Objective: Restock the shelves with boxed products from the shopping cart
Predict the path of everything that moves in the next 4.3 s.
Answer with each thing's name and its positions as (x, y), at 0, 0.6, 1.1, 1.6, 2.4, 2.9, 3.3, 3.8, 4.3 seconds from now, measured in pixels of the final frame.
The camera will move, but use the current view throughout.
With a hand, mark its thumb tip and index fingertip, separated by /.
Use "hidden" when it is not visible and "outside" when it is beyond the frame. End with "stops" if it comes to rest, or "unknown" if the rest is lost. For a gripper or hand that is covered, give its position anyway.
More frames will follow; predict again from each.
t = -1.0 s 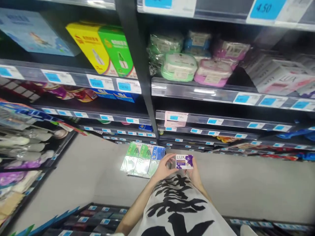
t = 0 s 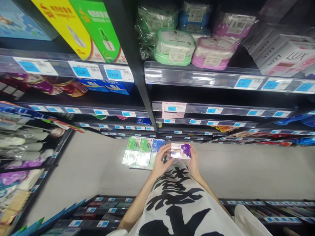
white and purple LUX soap box: (181, 151) (167, 153) (160, 150) (165, 152) (173, 152) (173, 155) (176, 154) (193, 159) (236, 166)
left hand: (174, 158)/(171, 146) (160, 152)/(169, 148) (153, 149)/(166, 145) (166, 157)/(159, 143) (176, 160)/(162, 147) (180, 160)/(167, 146) (180, 161)/(172, 149) (193, 165)/(191, 156) (234, 174)/(228, 162)
right hand: (190, 147)/(185, 145) (184, 152)/(180, 150) (181, 152)/(178, 154) (179, 153)/(174, 154) (175, 159)/(176, 153) (177, 153)/(173, 157) unknown

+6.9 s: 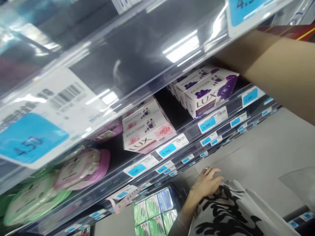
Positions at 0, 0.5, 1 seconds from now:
left hand: (221, 183)/(224, 180) (233, 197)/(233, 191) outside

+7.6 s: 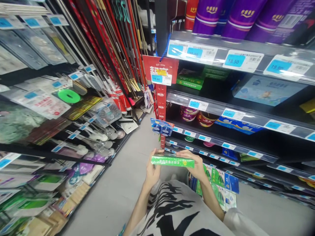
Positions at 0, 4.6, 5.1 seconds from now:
green mosquito coil box: (173, 161) (211, 174) (208, 173)
left hand: (160, 161)/(157, 149) (204, 77)/(199, 69) unknown
right hand: (181, 162)/(178, 156) (218, 168)/(211, 169) (216, 168)/(209, 167)

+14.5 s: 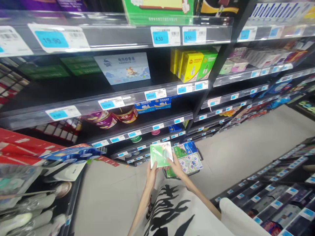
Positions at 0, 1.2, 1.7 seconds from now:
green mosquito coil box: (161, 154) (171, 161) (172, 160)
left hand: (156, 161)/(155, 157) (162, 175)/(169, 169) (163, 173)/(169, 169)

